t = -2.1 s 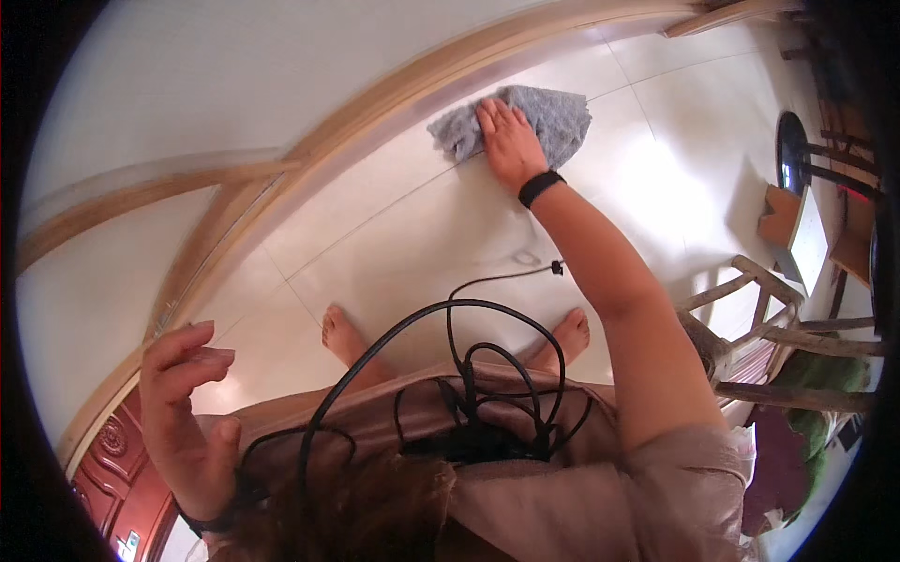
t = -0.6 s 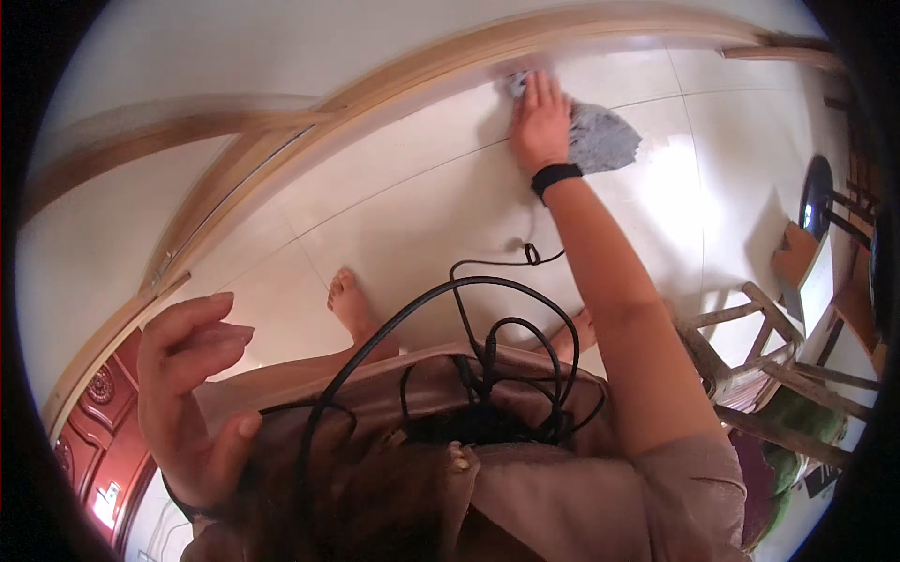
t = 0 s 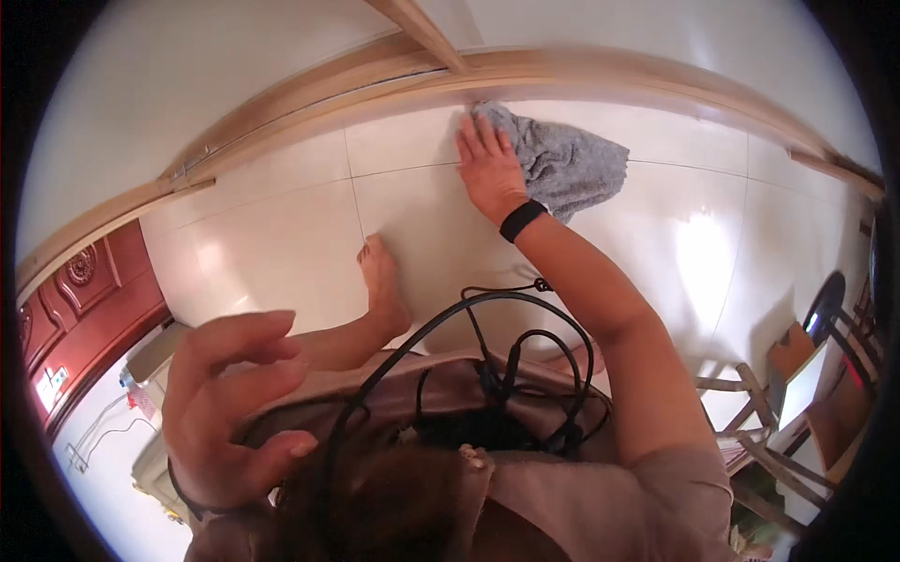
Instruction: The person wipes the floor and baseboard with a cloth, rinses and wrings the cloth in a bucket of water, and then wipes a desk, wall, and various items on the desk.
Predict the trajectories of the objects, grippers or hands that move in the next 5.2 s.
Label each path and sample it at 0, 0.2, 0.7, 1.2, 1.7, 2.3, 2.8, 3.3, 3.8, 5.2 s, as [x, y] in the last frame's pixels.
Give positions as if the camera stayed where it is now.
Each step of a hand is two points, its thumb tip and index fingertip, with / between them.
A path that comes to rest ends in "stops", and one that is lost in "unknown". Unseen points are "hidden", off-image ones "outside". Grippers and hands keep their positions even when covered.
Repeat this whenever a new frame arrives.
gray cleaning cloth: [551, 160] [543, 151] [487, 134] [541, 131] [455, 147] [564, 147] [459, 138] [300, 176] [294, 157] [472, 139]
left hand: [332, 446]/[284, 363] [306, 446]/[256, 380] [326, 429]/[272, 345] [259, 322]/[238, 241] [290, 384]/[248, 303] [238, 341]/[209, 255] [101, 391]/[94, 351] [282, 533]/[227, 482] [390, 253]/[387, 247] [264, 531]/[203, 472]
right hand: [466, 156]/[460, 124] [497, 156]/[483, 123] [433, 132]/[429, 117] [504, 111]/[498, 101] [379, 166]/[366, 148] [507, 142]/[508, 105] [386, 153]/[357, 136] [255, 194]/[229, 192] [265, 207]/[248, 195] [434, 121]/[411, 115]

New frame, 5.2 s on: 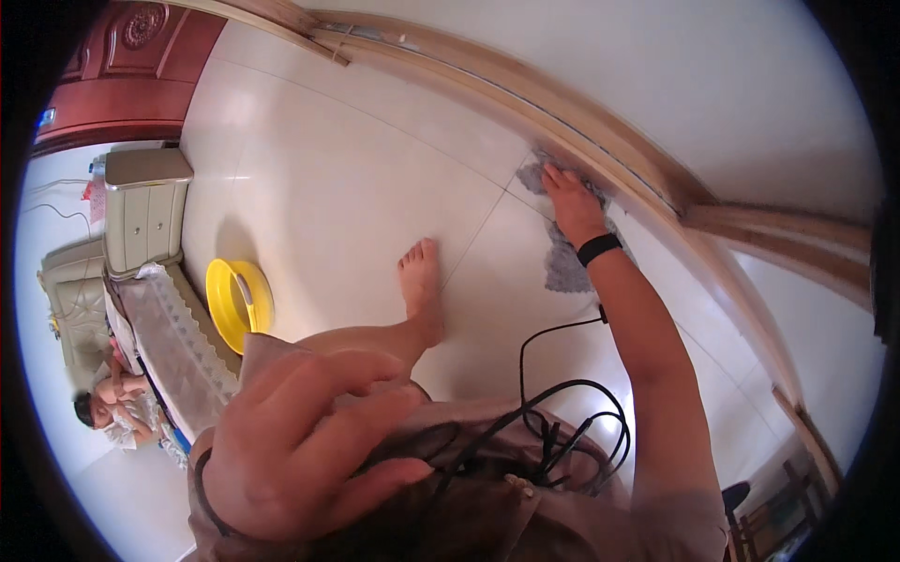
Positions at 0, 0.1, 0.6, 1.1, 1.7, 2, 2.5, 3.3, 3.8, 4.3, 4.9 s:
gray cleaning cloth: [571, 225] [567, 222] [342, 116] [375, 116] [481, 164] [555, 207] [590, 213] [670, 284] [626, 254] [412, 160] [403, 139]
left hand: [418, 460]/[402, 401] [402, 465]/[377, 389] [266, 381]/[260, 323] [270, 384]/[262, 324] [422, 497]/[417, 430] [501, 537]/[474, 472] [356, 544]/[321, 475] [385, 527]/[359, 462] [285, 510]/[262, 447] [330, 521]/[303, 472] [287, 472]/[285, 421]
right hand: [558, 193]/[545, 174] [545, 178]/[535, 171] [305, 157]/[306, 152] [370, 114]/[365, 99] [490, 170]/[480, 144] [565, 221]/[563, 192] [556, 237]/[554, 214] [659, 289]/[665, 263] [601, 276]/[605, 264] [427, 182]/[415, 172] [395, 170]/[389, 152]

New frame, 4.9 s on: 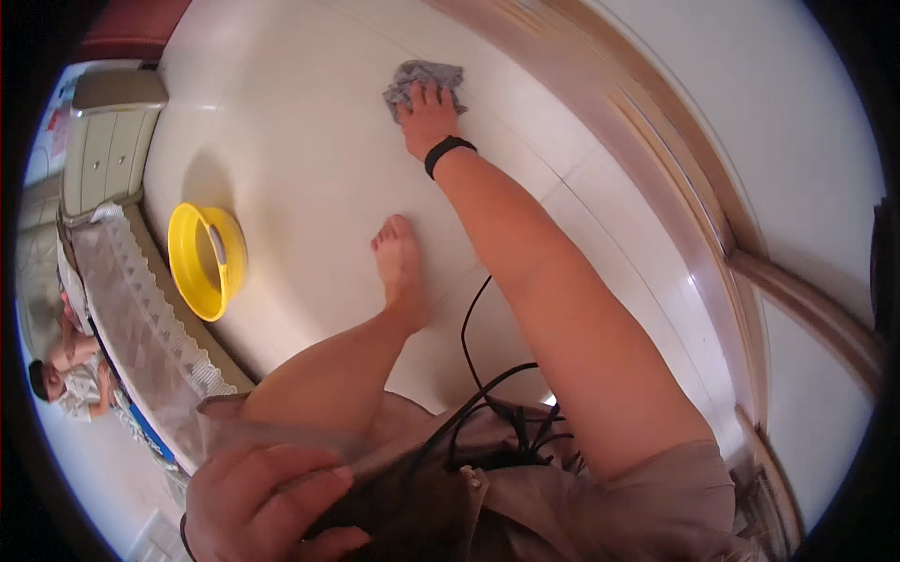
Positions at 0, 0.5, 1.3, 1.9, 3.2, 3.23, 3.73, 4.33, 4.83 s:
gray cleaning cloth: [423, 90] [628, 206] [554, 127] [548, 121] [706, 354] [707, 354] [682, 303] [724, 371] [735, 377]
left hand: [344, 527]/[347, 474] outside/[505, 510] outside/[443, 536] outside/[409, 530] [613, 461]/[646, 436] [611, 450]/[643, 426] [618, 416]/[653, 393] [585, 412]/[632, 396] [593, 432]/[637, 417]
right hand: [407, 122]/[402, 101] [604, 218]/[617, 197] [531, 127]/[531, 119] [522, 122]/[526, 117] [718, 357]/[718, 353] [719, 355]/[718, 352] [683, 299]/[686, 291] [729, 375]/[738, 369] [744, 379]/[752, 379]

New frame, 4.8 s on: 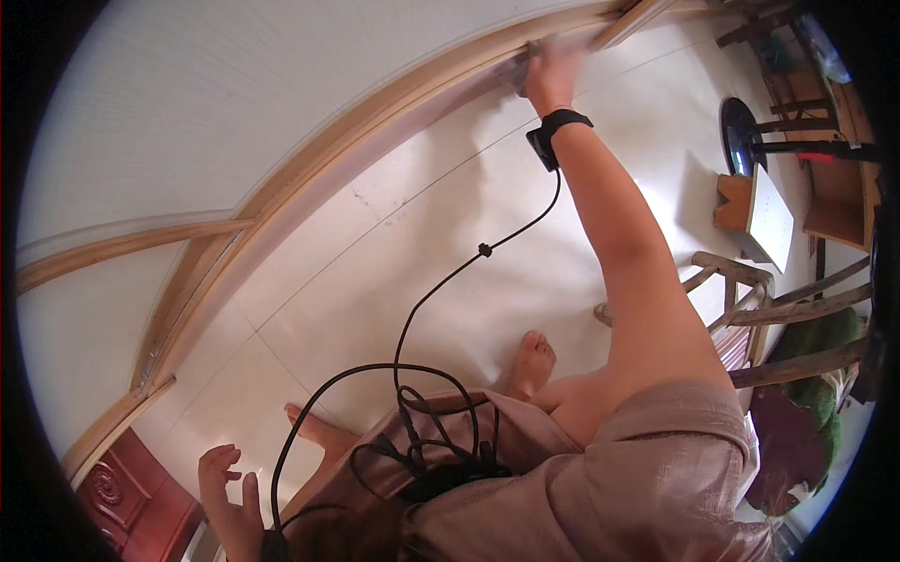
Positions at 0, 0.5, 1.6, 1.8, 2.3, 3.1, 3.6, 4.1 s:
gray cleaning cloth: [532, 67] [447, 97] [343, 165] [322, 197] [285, 204] [318, 165] [403, 101] [547, 58]
left hand: [250, 479]/[238, 457] [246, 475]/[235, 453] [258, 491]/[238, 469] [263, 496]/[242, 475] [268, 508]/[245, 486] [254, 490]/[232, 466] [247, 482]/[231, 457] [250, 476]/[236, 454]
right hand: [535, 53]/[538, 36] [446, 107]/[445, 88] [344, 180]/[336, 159] [323, 205]/[308, 185] [285, 229]/[266, 215] [337, 175]/[320, 163] [425, 113]/[402, 97] [547, 46]/[542, 32]

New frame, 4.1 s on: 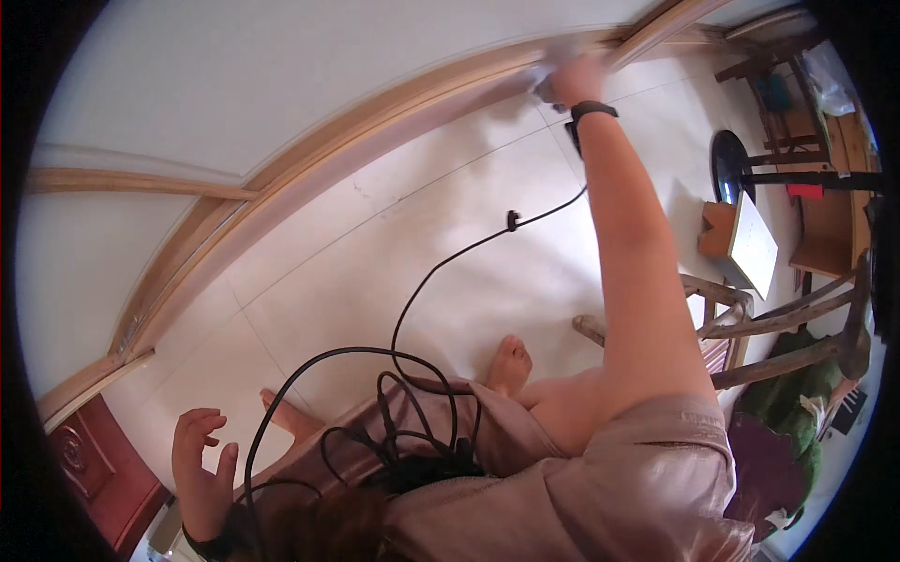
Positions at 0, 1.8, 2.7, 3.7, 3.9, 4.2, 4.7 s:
gray cleaning cloth: [557, 79] [536, 168] [549, 239] [368, 258] [404, 250] [414, 276] [505, 225]
left hand: [230, 448]/[220, 422] [213, 441]/[208, 404] [224, 387]/[228, 357] [213, 410]/[219, 377] [207, 422]/[206, 388] [208, 427]/[204, 392] [212, 432]/[207, 396]
right hand: [558, 67]/[555, 54] [553, 180]/[545, 160] [540, 263]/[542, 240] [375, 304]/[367, 279] [424, 279]/[416, 257] [418, 318]/[412, 301] [511, 262]/[520, 242]

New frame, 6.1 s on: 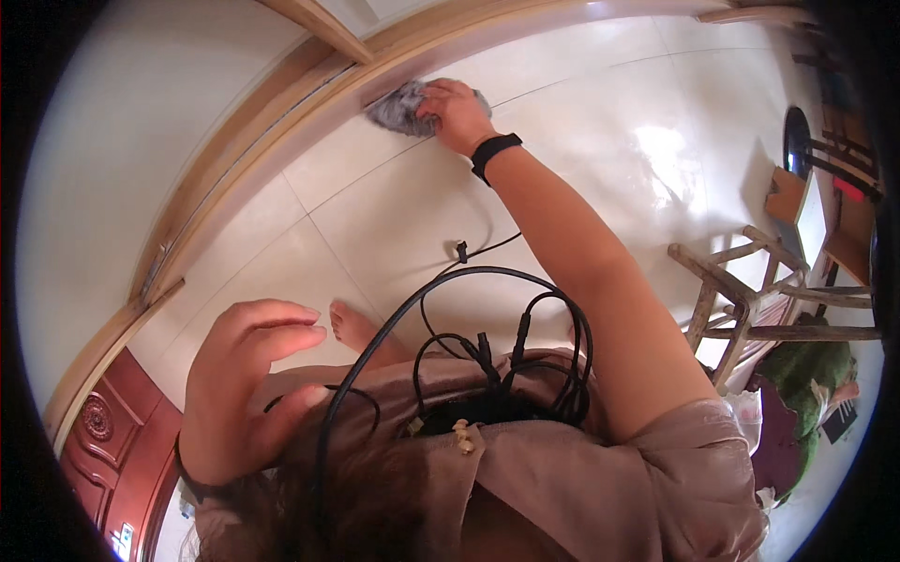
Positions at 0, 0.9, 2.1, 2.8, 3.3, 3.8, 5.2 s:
gray cleaning cloth: [419, 108] [488, 168] [579, 110] [441, 195] [571, 96] [390, 183] [325, 233]
right hand: [442, 112]/[428, 104] [479, 166]/[506, 118] [585, 117]/[584, 92] [435, 215]/[424, 186] [579, 98]/[569, 68] [401, 198]/[379, 187] [326, 235]/[315, 213]

